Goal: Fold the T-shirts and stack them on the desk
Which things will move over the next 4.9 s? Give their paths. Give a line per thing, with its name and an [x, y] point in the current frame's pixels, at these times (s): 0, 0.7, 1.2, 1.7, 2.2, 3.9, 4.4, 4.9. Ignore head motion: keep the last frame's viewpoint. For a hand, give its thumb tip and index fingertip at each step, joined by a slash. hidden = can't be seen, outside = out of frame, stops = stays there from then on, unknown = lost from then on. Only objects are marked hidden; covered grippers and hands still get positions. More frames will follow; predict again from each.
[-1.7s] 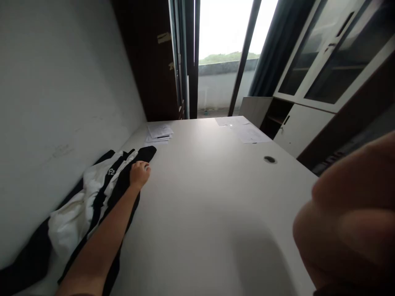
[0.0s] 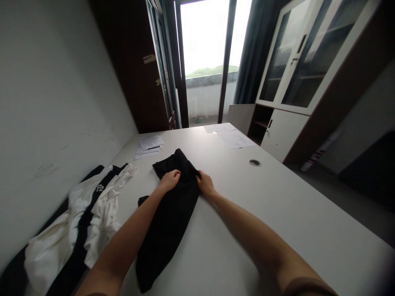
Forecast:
black T-shirt with pink lettering: [170, 214] [196, 219] [198, 218] [198, 216] [204, 216] [193, 218] [193, 213] [196, 214]
left hand: [180, 177]/[182, 177] [189, 191]/[192, 192] [178, 178]/[177, 179] [179, 183]/[178, 183] [182, 184]/[177, 175] [133, 174]/[134, 170] [171, 175]/[173, 174] [179, 167]/[176, 166]
right hand: [197, 176]/[195, 173] [207, 171]/[207, 168] [188, 179]/[191, 172] [203, 165]/[201, 169] [239, 160]/[234, 163] [187, 183]/[185, 176] [194, 169]/[195, 165] [195, 165]/[197, 160]

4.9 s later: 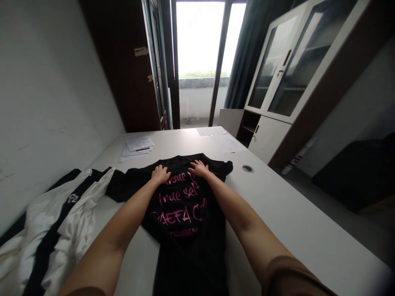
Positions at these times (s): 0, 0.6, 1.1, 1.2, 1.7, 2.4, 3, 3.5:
black T-shirt with pink lettering: [188, 224] [186, 217] [187, 228] [187, 229] [181, 233] [184, 236] [178, 229] [178, 226]
left hand: [171, 172]/[167, 170] [177, 168]/[171, 164] [188, 214]/[194, 205] [186, 237]/[194, 229] [158, 280]/[150, 284] [136, 209]/[135, 198] [122, 198]/[126, 197] [154, 184]/[154, 183]
right hand: [188, 170]/[190, 163] [184, 193]/[181, 181] [222, 218]/[218, 212] [223, 221]/[221, 216] [224, 232]/[238, 233] [238, 221]/[241, 231] [213, 173]/[211, 171] [228, 169]/[235, 166]

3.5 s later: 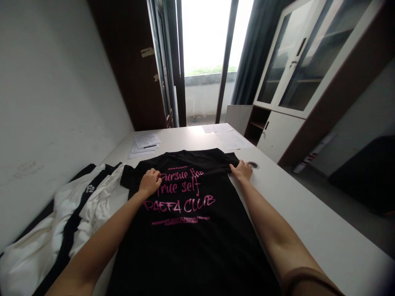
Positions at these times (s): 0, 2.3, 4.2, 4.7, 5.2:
left hand: [160, 178]/[161, 177] [176, 173]/[175, 167] [130, 180]/[131, 177] [129, 179]/[128, 175] unknown
right hand: [233, 165]/[240, 162] [230, 160]/[232, 155] [192, 185]/[188, 182] [200, 175]/[197, 170] [196, 178]/[192, 172]

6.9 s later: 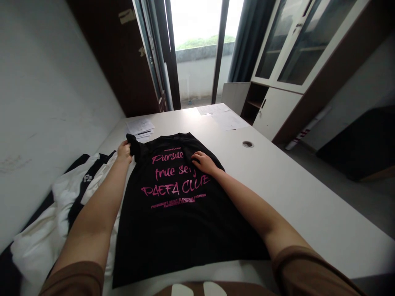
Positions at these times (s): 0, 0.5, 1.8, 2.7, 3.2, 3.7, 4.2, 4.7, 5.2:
black T-shirt with pink lettering: [180, 200] [181, 199] [184, 197] [182, 198] [184, 198] [179, 199] [178, 200] [171, 202] [173, 200]
right hand: [193, 162]/[190, 158] [192, 160]/[190, 159] [191, 159]/[187, 154] [223, 182]/[223, 185] [210, 181]/[213, 184] [218, 211]/[211, 197] [239, 222]/[236, 224] [196, 251]/[203, 251] [199, 161]/[199, 162]

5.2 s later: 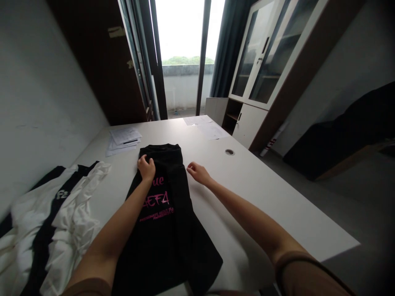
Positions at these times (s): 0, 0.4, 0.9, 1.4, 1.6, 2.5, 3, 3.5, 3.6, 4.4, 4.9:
left hand: [156, 161]/[152, 156] [202, 237]/[203, 226] [207, 244]/[211, 241] [212, 257]/[212, 248] [214, 255]/[212, 247] [210, 248]/[210, 240] [208, 247]/[209, 240] [209, 249]/[208, 241] [209, 248]/[208, 241] [205, 258]/[206, 250] [210, 270]/[212, 255]
right hand: [187, 169]/[188, 170] [178, 156]/[178, 150] [184, 148]/[181, 144] [179, 152]/[178, 149] [169, 161]/[170, 157] [168, 155]/[168, 156] [176, 157]/[178, 157] [177, 143]/[179, 145] [175, 142]/[177, 143] [163, 161]/[163, 158] [164, 162]/[163, 157]

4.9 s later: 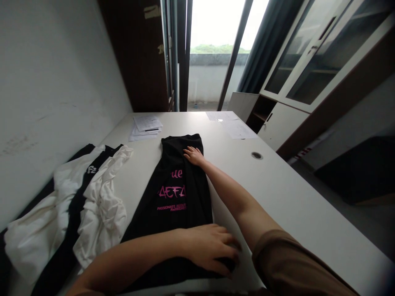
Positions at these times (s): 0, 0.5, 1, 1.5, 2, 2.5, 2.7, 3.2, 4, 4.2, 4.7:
black T-shirt with pink lettering: [178, 203] [180, 200] [179, 203] [179, 203] [187, 205] [188, 203] [189, 203] [189, 203] [188, 203] [188, 203] [188, 197]
left hand: [234, 281]/[236, 265] [220, 234]/[225, 211] [166, 204]/[167, 187] [139, 216]/[138, 216] [175, 241]/[180, 226] [198, 238]/[198, 211] [198, 223]/[202, 205] [199, 267]/[210, 235] [156, 249]/[176, 233] [154, 251]/[176, 234] [167, 236]/[180, 223]
right hand: [184, 155]/[184, 150] [182, 161]/[185, 154] [183, 157]/[185, 150] [177, 170]/[173, 160] [184, 156]/[179, 152] [188, 158]/[183, 154] [187, 155]/[181, 151] [176, 164]/[172, 159] [227, 239]/[215, 232] [220, 238]/[208, 223] [214, 224]/[204, 220]

